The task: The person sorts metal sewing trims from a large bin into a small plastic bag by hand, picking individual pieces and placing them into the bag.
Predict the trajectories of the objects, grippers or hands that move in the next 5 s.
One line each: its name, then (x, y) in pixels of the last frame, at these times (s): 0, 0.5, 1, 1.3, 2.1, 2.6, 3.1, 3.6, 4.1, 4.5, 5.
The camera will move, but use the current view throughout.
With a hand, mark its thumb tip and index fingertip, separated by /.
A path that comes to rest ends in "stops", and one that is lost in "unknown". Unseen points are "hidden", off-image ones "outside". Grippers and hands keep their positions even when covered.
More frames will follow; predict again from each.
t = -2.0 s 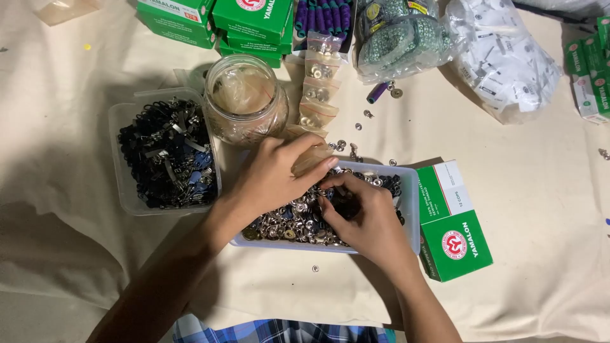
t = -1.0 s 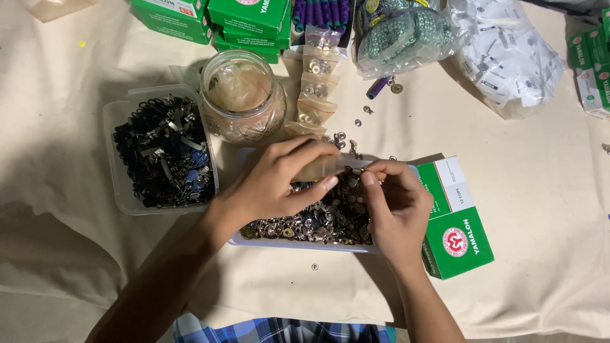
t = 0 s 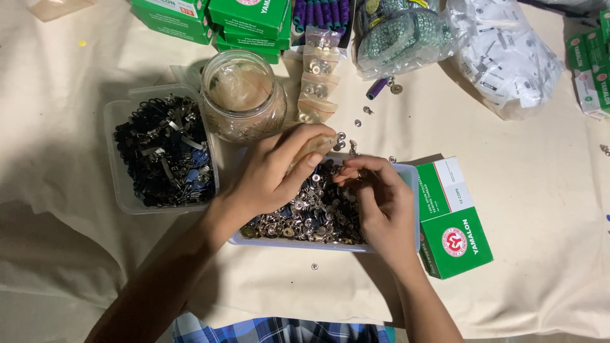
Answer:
small clear plastic zip bag: (315, 150) (315, 151) (317, 156) (321, 156) (326, 150) (324, 154) (326, 155) (325, 156) stops
left hand: (319, 152)/(336, 130) (322, 159)/(338, 131) (323, 162)/(340, 139) (329, 164)/(342, 137) (321, 157)/(343, 130) (327, 164)/(343, 131) (329, 164)/(345, 134) (330, 167)/(347, 136) (333, 169)/(343, 139) stops
right hand: (365, 183)/(347, 163) (326, 199)/(326, 190) (332, 190)/(330, 184) (350, 177)/(351, 170) (386, 171)/(375, 159) (347, 189)/(350, 179) (353, 193)/(354, 180) (356, 202)/(349, 192) (357, 204)/(350, 194) (358, 206)/(352, 197) (351, 197)/(352, 187)

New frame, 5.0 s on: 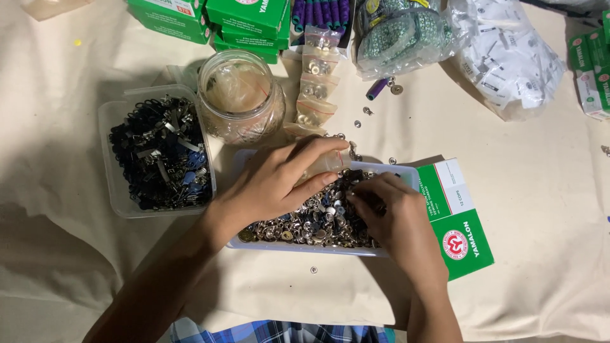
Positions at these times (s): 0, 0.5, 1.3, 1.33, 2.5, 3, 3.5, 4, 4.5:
small clear plastic zip bag: (326, 164) (329, 172) (332, 173) (334, 172) (306, 145) (304, 146) (308, 145) (311, 145) (314, 150)
left hand: (334, 176)/(344, 145) (345, 193)/(352, 147) (346, 195)/(355, 149) (344, 189)/(353, 146) (331, 161)/(313, 115) (331, 162)/(313, 117) (321, 152)/(320, 116) (315, 154)/(325, 118) (325, 162)/(330, 119)
right hand: (351, 199)/(352, 189) (364, 177)/(373, 170) (363, 180)/(370, 164) (367, 179)/(374, 164) (320, 197)/(313, 182) (318, 200)/(310, 181) (321, 205)/(318, 192) (319, 199)/(310, 190) (319, 197)/(316, 193)

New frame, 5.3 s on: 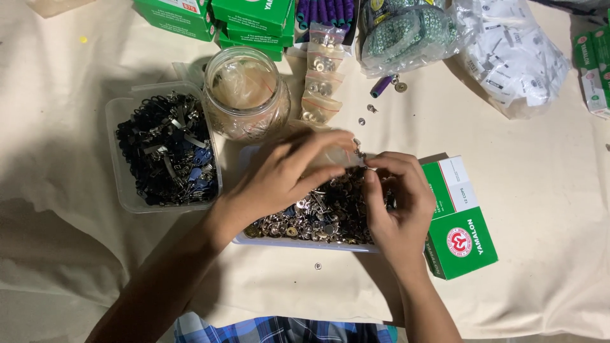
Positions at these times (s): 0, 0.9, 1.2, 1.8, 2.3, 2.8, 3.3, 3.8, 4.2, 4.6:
small clear plastic zip bag: (335, 157) (334, 166) (335, 160) (327, 145) (330, 147) (328, 156) (333, 175) (315, 181) stops
small silver snap fastener: hidden hidden hidden hidden hidden hidden (365, 170) (351, 177) stops
left hand: (344, 172)/(352, 133) (352, 187)/(356, 135) (349, 177)/(354, 131) (338, 160)/(344, 120) (340, 162)/(346, 120) (348, 172)/(350, 125) (351, 196)/(361, 152) (347, 188)/(349, 169) (345, 184)/(349, 173) (343, 182)/(345, 182)
right hand: (370, 168)/(367, 160) (373, 172)/(377, 169) (371, 168)/(370, 161) (345, 182)/(342, 170) (365, 177)/(360, 169) (356, 194)/(348, 180) (373, 172)/(371, 167) (356, 179)/(356, 176) (357, 182)/(356, 182) (356, 182)/(360, 191)

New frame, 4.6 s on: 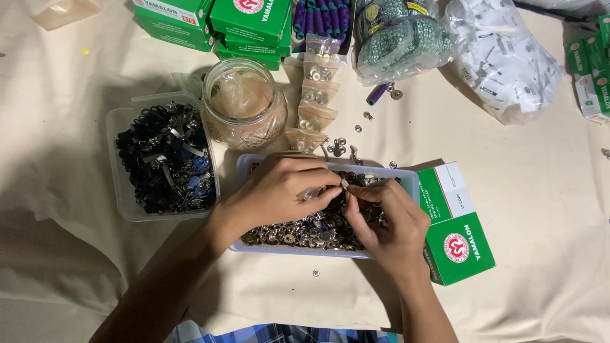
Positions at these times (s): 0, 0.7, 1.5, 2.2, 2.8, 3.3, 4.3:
small clear plastic zip bag: (311, 193) (311, 193) (315, 194) (319, 193) (320, 190) (318, 188) (313, 146)
small silver snap fastener: (344, 183) (344, 186) (353, 187) (331, 195) (338, 192) hidden hidden
left hand: (338, 190)/(341, 189) (337, 187)/(340, 191) (342, 204)/(346, 184) (327, 202)/(351, 180) (332, 214)/(358, 159) (336, 214)/(355, 149) (321, 159)/(332, 130)
right hand: (351, 190)/(354, 198) (349, 190)/(346, 185) (356, 191)/(361, 184) (337, 195)/(334, 193) (350, 198)/(358, 188) (321, 215)/(321, 189) (339, 187)/(335, 180)

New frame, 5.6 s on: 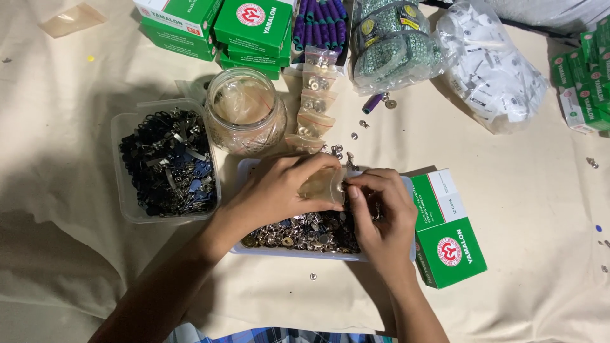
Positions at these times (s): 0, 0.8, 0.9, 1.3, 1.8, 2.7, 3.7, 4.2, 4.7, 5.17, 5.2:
small clear plastic zip bag: (322, 185) (299, 148) (297, 144) (294, 138) (290, 210) (299, 217) (299, 221) (296, 218) (298, 222) (305, 228) (306, 228)
left hand: (336, 210)/(342, 166) (292, 140)/(304, 137) (284, 138)/(298, 140) (307, 142)/(314, 127) (294, 214)/(288, 211) (308, 218)/(317, 200) (309, 223)/(319, 219) (305, 219)/(309, 216) (310, 222)/(314, 216) (319, 233)/(324, 208) (320, 235)/(324, 212)
right hand: (353, 184)/(350, 179) (315, 192)/(308, 186) (307, 190)/(298, 184) (312, 188)/(309, 183) (353, 240)/(355, 211) (339, 216)/(332, 200) (330, 218)/(324, 211) (325, 247)/(324, 246) (326, 226)/(326, 215) (343, 223)/(347, 215) (341, 225)/(345, 217)

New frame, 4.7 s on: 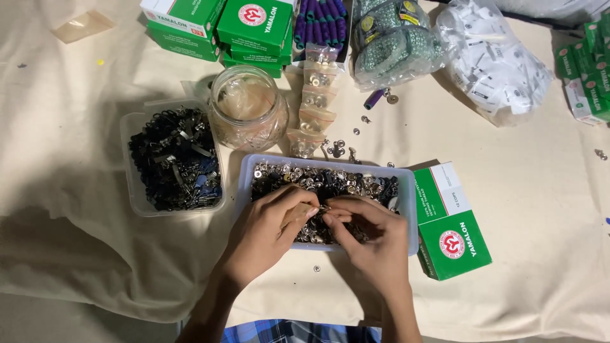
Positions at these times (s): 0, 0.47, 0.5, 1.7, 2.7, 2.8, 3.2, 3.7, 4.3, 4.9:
small clear plastic zip bag: (299, 213) (307, 218) (308, 219) (289, 189) (305, 205) (306, 206) (314, 197) (302, 196) (297, 199) (298, 200)
left hand: (312, 213)/(315, 207) (320, 223)/(325, 199) (321, 225)/(325, 203) (300, 194)/(295, 166) (303, 208)/(320, 191) (303, 208)/(322, 194) (312, 199)/(326, 179) (313, 198)/(324, 185) (318, 198)/(320, 191) (322, 204)/(325, 191)
right hand: (327, 217)/(327, 206) (344, 214)/(348, 206) (342, 215)/(345, 208) (360, 205)/(338, 186) (330, 191)/(332, 196) (329, 193)/(332, 199) (341, 194)/(342, 197) (335, 200)/(333, 202) (326, 211)/(327, 212) (330, 208)/(334, 210)

